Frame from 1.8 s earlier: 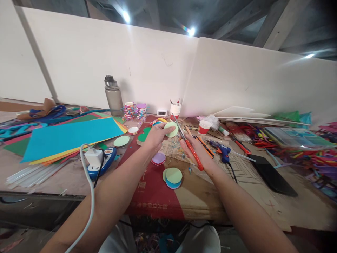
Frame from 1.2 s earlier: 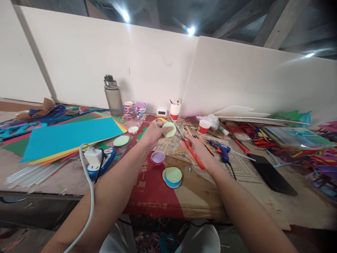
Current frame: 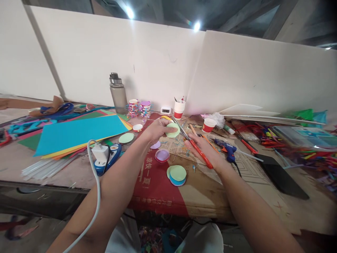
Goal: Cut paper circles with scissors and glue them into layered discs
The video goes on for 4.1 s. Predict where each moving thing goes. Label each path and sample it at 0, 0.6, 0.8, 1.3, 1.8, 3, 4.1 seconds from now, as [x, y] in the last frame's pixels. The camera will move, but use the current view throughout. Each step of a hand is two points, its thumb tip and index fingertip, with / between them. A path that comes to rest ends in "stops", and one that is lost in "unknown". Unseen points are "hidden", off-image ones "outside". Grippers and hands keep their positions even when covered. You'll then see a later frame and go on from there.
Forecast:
light green paper circle: [173, 130] [171, 131] [171, 131] [170, 133] [181, 143] [176, 126] [176, 126]
left hand: [179, 132]/[174, 131] [177, 133]/[175, 131] [177, 134]/[175, 132] [176, 137]/[174, 135] [185, 146]/[185, 143] [184, 125]/[180, 124] [184, 125]/[179, 126]
right hand: [182, 144]/[188, 146] [183, 144]/[190, 148] [183, 144]/[190, 148] [181, 146]/[188, 148] [182, 141]/[188, 129] [183, 138]/[184, 140] [182, 140]/[184, 140]

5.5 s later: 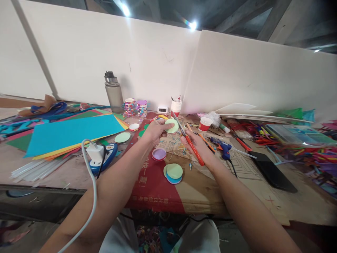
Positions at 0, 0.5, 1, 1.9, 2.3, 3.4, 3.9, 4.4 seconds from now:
red and yellow scissors: [188, 139] [187, 140] [191, 137] [197, 131] [188, 137] stops
light green paper circle: [172, 126] [170, 127] [175, 131] [181, 134] [171, 124] stops
left hand: [179, 125]/[174, 126] [177, 127]/[172, 127] [180, 132]/[177, 133] [187, 132]/[182, 134] [177, 121]/[172, 123] stops

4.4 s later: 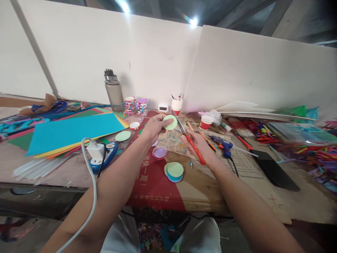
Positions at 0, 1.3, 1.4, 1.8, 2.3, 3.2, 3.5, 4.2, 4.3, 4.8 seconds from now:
red and yellow scissors: [188, 137] [188, 137] [188, 137] [189, 137] [188, 136] [190, 137] [191, 142] [198, 131] [197, 133] [169, 128]
light green paper circle: [170, 122] [171, 125] [171, 125] [171, 125] [172, 122] [173, 124] [179, 150] [175, 167] stops
left hand: [177, 121]/[171, 121] [178, 125]/[174, 124] [178, 125]/[173, 125] [177, 124]/[172, 124] [178, 120]/[173, 120] [179, 122]/[176, 123] [181, 154]/[182, 149] [189, 150]/[186, 148] [192, 135]/[188, 136] [165, 120]/[171, 121]
right hand: [178, 139]/[184, 140] [179, 139]/[185, 141] [179, 139]/[185, 141] [179, 139]/[185, 142] [180, 137]/[182, 139] [183, 135]/[185, 136] [189, 138]/[191, 135] [192, 126]/[192, 126] [190, 126]/[187, 127] [183, 132]/[183, 128]

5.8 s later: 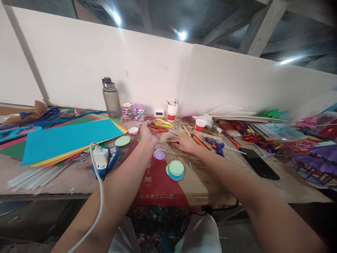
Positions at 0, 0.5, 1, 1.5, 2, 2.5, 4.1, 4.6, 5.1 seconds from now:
red and yellow scissors: [159, 126] [156, 125] [157, 126] [157, 127] [157, 128] [154, 128] [154, 129] [161, 135] [162, 138]
purple paper circle: [158, 147] [158, 147] [158, 147] [158, 147] [158, 147] [158, 147] [176, 134] [180, 129] [176, 133]
thin green paper offcut: hidden hidden hidden hidden [198, 182] [194, 182] [176, 187] stops
left hand: [150, 121]/[152, 121] [146, 119]/[147, 120] [148, 120]/[148, 120] [149, 121]/[149, 122] [151, 121]/[150, 121] [149, 120]/[149, 121] [151, 118]/[149, 120] [155, 127]/[153, 126] [156, 133]/[152, 130]
right hand: [171, 145]/[165, 144] [179, 143]/[173, 142] [174, 152]/[165, 149] [192, 168]/[183, 162] [182, 158]/[173, 155] [204, 185]/[194, 179] [180, 131]/[180, 137] [179, 131]/[181, 132] [178, 132]/[178, 132]

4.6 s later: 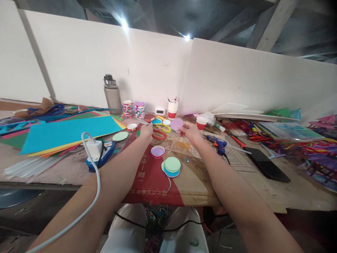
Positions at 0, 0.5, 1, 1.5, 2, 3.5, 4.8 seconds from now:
red and yellow scissors: [158, 130] [158, 133] [158, 137] [166, 139] stops
light green paper circle: [172, 164] [172, 164] [172, 164] [172, 164] [172, 164] [177, 125] [175, 123]
purple paper circle: [177, 124] [174, 128] [173, 133] [174, 132] [166, 128] [168, 121] hidden
left hand: [153, 123]/[152, 123] [154, 129]/[150, 126] [153, 126]/[145, 128] [160, 127]/[153, 129] [167, 120]/[168, 120] [167, 119]/[169, 119] [179, 123]/[179, 120]
right hand: [177, 127]/[179, 128] [177, 129]/[176, 129] [175, 133]/[176, 134] [176, 132]/[177, 133] [169, 133]/[167, 128] [177, 123]/[182, 124] [177, 122]/[181, 123]

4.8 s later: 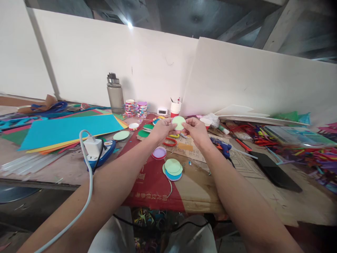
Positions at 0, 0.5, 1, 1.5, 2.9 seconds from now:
red and yellow scissors: [169, 140] [169, 140] [169, 140] [169, 140] [182, 124]
light green paper circle: [179, 124] [179, 124] [177, 123] [178, 123] [164, 112]
left hand: [182, 124]/[182, 121] [182, 124]/[182, 122] [179, 121]/[176, 123] [181, 122]/[178, 124] [166, 109]/[163, 110]
right hand: [180, 123]/[184, 124] [179, 123]/[184, 125] [185, 115]/[182, 122] [179, 122]/[183, 124] [176, 132]/[180, 118]

